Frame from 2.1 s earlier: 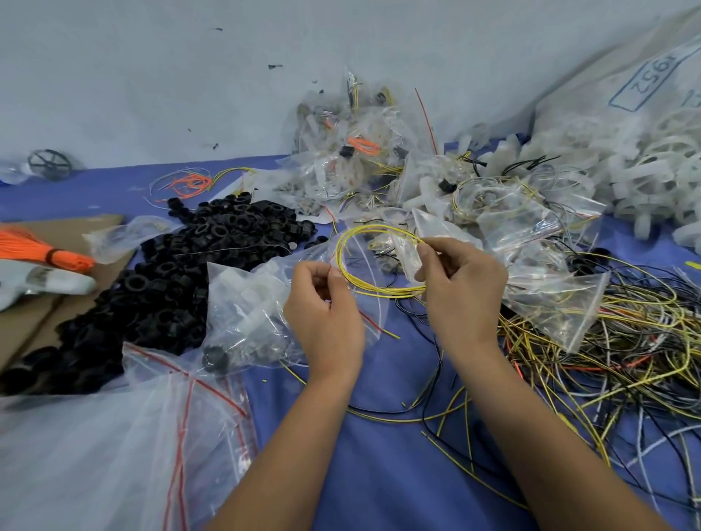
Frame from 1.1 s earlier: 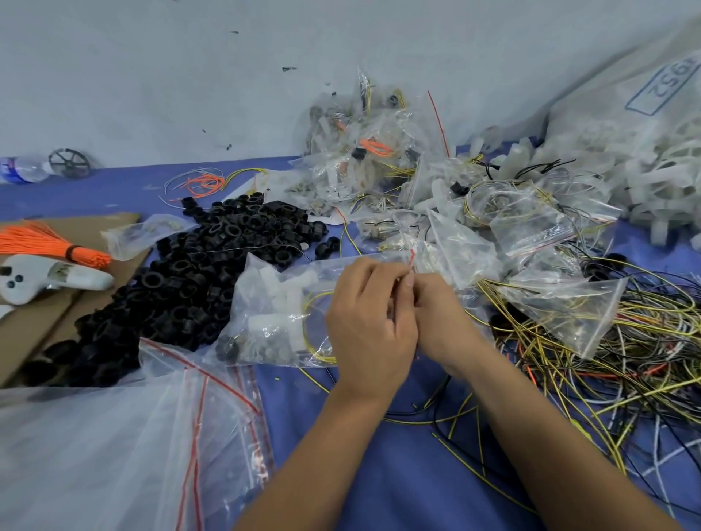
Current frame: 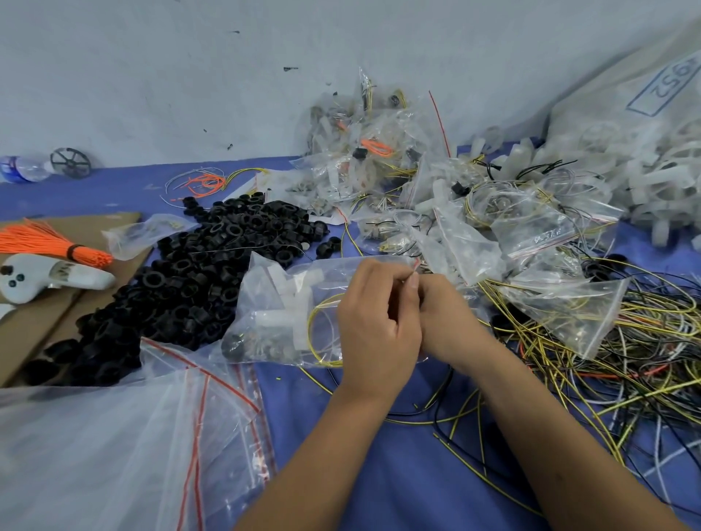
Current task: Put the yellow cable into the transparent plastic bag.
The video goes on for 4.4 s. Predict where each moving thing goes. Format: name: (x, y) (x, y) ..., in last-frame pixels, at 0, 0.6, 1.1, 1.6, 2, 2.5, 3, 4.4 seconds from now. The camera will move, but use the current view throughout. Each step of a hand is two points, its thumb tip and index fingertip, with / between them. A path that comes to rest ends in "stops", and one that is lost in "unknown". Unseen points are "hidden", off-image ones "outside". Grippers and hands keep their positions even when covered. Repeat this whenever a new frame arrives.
coiled white cable: (495, 204) (495, 204) (495, 204) (495, 204) (495, 204) hidden hidden (426, 248)
clear zip bag with white plastic parts: (298, 312) (299, 312) (299, 313) (297, 314) (299, 311) (311, 312) (313, 314) (304, 316)
left hand: (401, 280)/(406, 283) (391, 271)/(396, 278) (398, 274)/(402, 282) (391, 274)/(396, 281) (391, 284)/(395, 290) (397, 289)/(402, 298) (397, 287)/(405, 296) (369, 275)/(376, 284)
right hand: (393, 310)/(391, 322) (392, 303)/(387, 299) (395, 304)/(389, 311) (387, 304)/(378, 310) (402, 302)/(395, 319) (487, 150)/(482, 163) (497, 207)/(489, 186) (460, 238)/(457, 238)

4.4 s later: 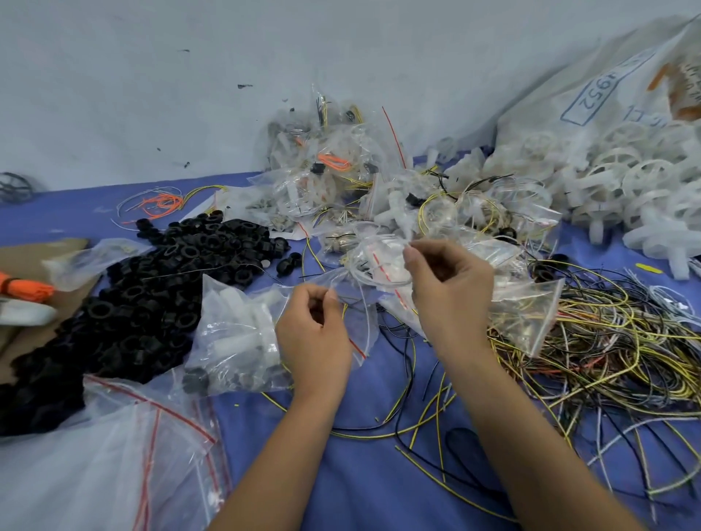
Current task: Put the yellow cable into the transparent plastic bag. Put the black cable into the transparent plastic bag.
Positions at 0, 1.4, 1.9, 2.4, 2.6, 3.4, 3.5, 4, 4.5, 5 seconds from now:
coiled yellow cable: (285, 356) (284, 341) (284, 347) (285, 351) (286, 350) (297, 349) (297, 346) (302, 347) (308, 347) (308, 347)
coiled white cable: (380, 261) hidden hidden (290, 346) (291, 348) (304, 348) (304, 345) (308, 347) stops
tangle of yellow, black and white wires: (580, 342) (580, 342) (580, 342) (580, 342) (580, 342) (580, 342) (580, 342) (559, 352) (563, 353) (552, 349)
small zip bag of metal parts: (526, 314) (526, 314) (526, 314) (526, 314) (526, 314) (509, 269) (507, 269) (514, 262) stops
left hand: (327, 291)/(333, 300) (345, 291)/(351, 295) (346, 290)/(352, 296) (354, 292)/(358, 297) (360, 295)/(364, 301) (409, 315)/(407, 327) (406, 316)/(405, 325) (429, 319)/(427, 333) (514, 288)/(510, 293) (494, 316)/(502, 294)
right hand: (410, 250)/(406, 251) (346, 305)/(345, 315) (349, 312)/(349, 337) (356, 325)/(360, 341) (365, 326)/(354, 339) (451, 302)/(450, 285) (425, 294)/(427, 279) (572, 312)/(559, 302) (543, 300)/(536, 290) (534, 289)/(536, 283)

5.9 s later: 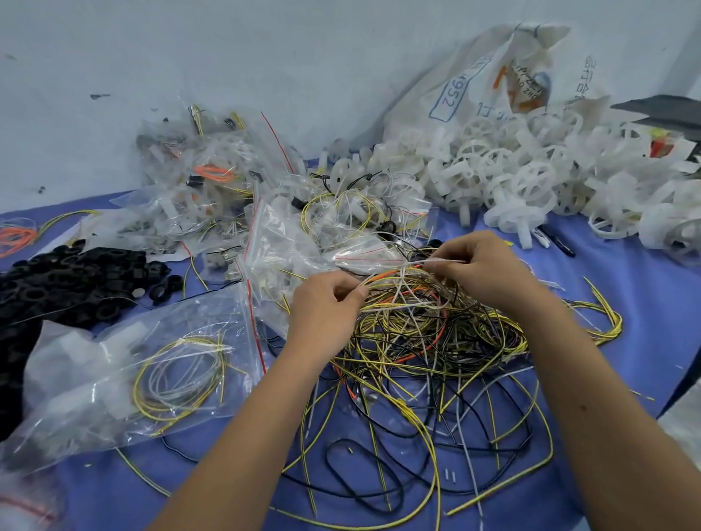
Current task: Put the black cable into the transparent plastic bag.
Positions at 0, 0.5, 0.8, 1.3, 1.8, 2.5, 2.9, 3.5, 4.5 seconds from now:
coiled yellow cable: (179, 380) (179, 380) (179, 380) (179, 380) (179, 380) (179, 380) (179, 380) (179, 380) (129, 370)
clear zip bag with white plastic parts: (139, 378) (139, 378) (139, 378) (139, 378) (139, 378) (139, 378) (139, 378) (139, 378) (112, 373)
tangle of yellow, black and white wires: (429, 326) (446, 336) (438, 331) (432, 333) (434, 354) (426, 329) stops
small zip bag of metal parts: (365, 256) (365, 256) (365, 256) (365, 256) (365, 256) (344, 251) (354, 259) (339, 268) (339, 268)
left hand: (363, 286)/(368, 292) (435, 325)/(416, 304) (397, 335)/(407, 295) (354, 302)/(349, 290) (375, 354)/(373, 346) (335, 273)/(330, 238) (321, 293)/(310, 266) (328, 294)/(318, 270) (210, 295)/(213, 292)
right hand: (424, 261)/(428, 273) (425, 293)/(436, 296) (454, 271)/(461, 278) (423, 294)/(418, 290) (412, 362)/(404, 356) (332, 262)/(329, 240) (362, 226)/(350, 227) (317, 246)/(308, 232) (234, 225)/(237, 219)

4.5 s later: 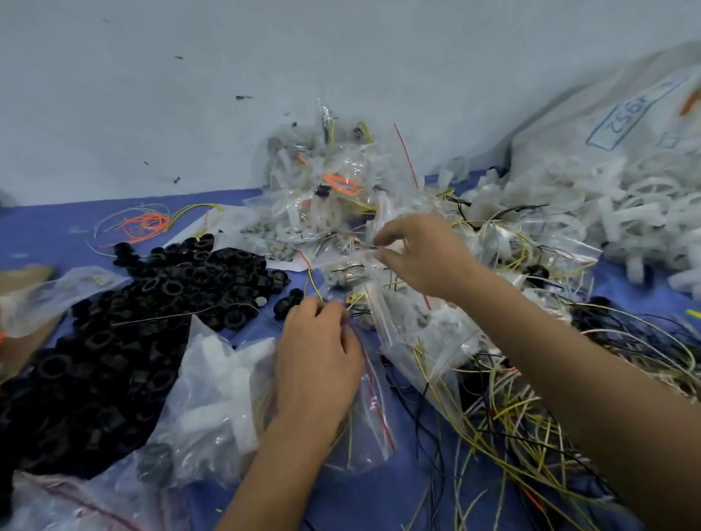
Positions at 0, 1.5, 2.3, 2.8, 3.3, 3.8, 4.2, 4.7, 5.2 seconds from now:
coiled yellow cable: (266, 403) (318, 426) (318, 426) (318, 426) (318, 426) (291, 425) (269, 425) (273, 425) (268, 423)
coiled black cable: (519, 210) (519, 210) (519, 210) (536, 198) (599, 142) (373, 340) (401, 349) (397, 346) (399, 342)
clear zip bag with white plastic parts: (250, 403) (274, 411) (274, 411) (274, 411) (274, 411) (246, 409) (244, 417) (248, 417) (241, 411)
small zip bag of metal parts: (569, 348) (569, 348) (556, 313) (553, 310) (541, 333) stops
left hand: (344, 324)/(345, 320) (450, 365)/(462, 352) (559, 338)/(540, 329) (530, 318)/(522, 325) (483, 275)/(495, 283) (354, 376)/(322, 358) (373, 381)/(334, 380) (376, 401)/(347, 379) (343, 377)/(340, 387)
right hand: (375, 248)/(376, 241) (602, 321)/(601, 314) (551, 224)/(554, 193) (542, 194)/(539, 191) (629, 136)/(629, 140) (404, 329)/(403, 335) (429, 329)/(426, 339) stops

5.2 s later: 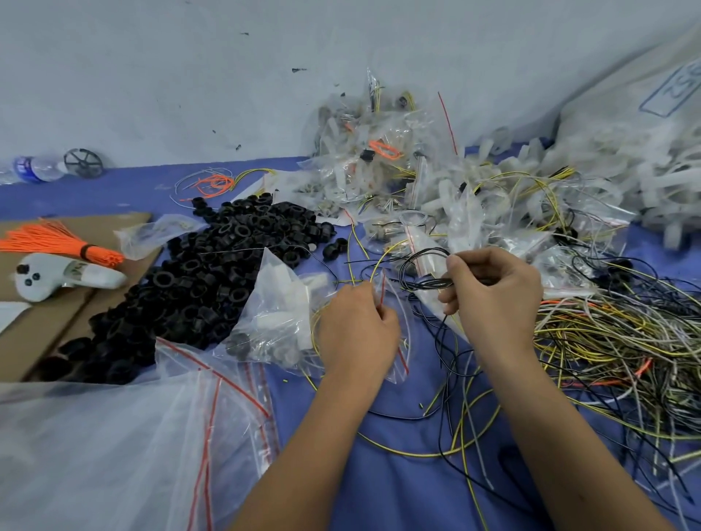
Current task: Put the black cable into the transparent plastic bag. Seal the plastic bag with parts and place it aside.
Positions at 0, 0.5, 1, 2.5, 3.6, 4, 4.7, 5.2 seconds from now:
coiled yellow cable: (318, 328) (316, 326) (329, 334) (353, 335) (386, 266) (392, 302) (395, 314) (395, 316)
coiled white cable: hidden hidden (333, 333) (352, 328) (376, 319) (385, 316) (388, 330) (378, 335)
coiled black cable: (426, 269) (409, 296) hidden (397, 284) (395, 241) (386, 299) hidden hidden
clear zip bag with white plastic parts: (298, 317) (299, 315) (313, 318) (340, 320) (397, 328) (389, 345) (394, 363) (396, 370)
left hand: (378, 300)/(375, 308) (374, 271)/(378, 282) (416, 277)/(411, 291) (412, 244)/(400, 262) (326, 213)/(329, 213) (354, 263)/(362, 276) (326, 269)/(332, 269) (426, 264)/(420, 248)
right hand: (454, 258)/(453, 266) (424, 281)/(422, 288) (397, 302)/(391, 309) (404, 284)/(415, 255) (423, 256)/(410, 282) (430, 256)/(411, 291) (440, 265)/(437, 269) (421, 263)/(422, 263)

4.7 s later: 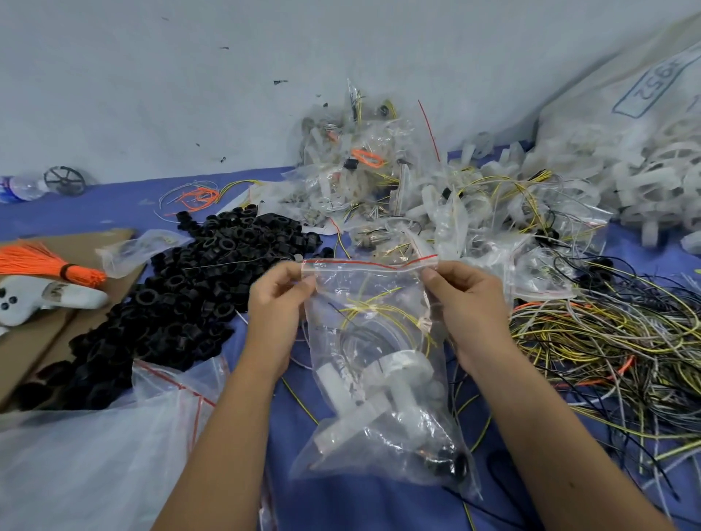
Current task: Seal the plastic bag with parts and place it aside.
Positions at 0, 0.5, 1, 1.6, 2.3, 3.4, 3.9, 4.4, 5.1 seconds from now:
coiled yellow cable: (381, 323) (380, 325) (377, 330) (377, 330) (377, 327) (372, 317) stops
coiled white cable: (375, 339) (364, 345) (364, 347) (362, 347) (363, 343) (363, 340) (362, 341) hidden hidden
left hand: (310, 280)/(316, 281) (409, 272)/(403, 256) (391, 274)/(388, 276) (398, 275)/(397, 277) (392, 276)/(386, 281) (380, 286)/(375, 287) (369, 289)/(366, 290) (359, 290)/(357, 289) (369, 289)/(368, 288)
right hand: (423, 272)/(421, 276) (404, 272)/(405, 271) (411, 269)/(403, 274) (407, 274)/(403, 278) (406, 273)/(401, 276) (395, 284)/(391, 280) (392, 287)/(390, 289) (394, 292)/(393, 291) (389, 293)/(390, 292)

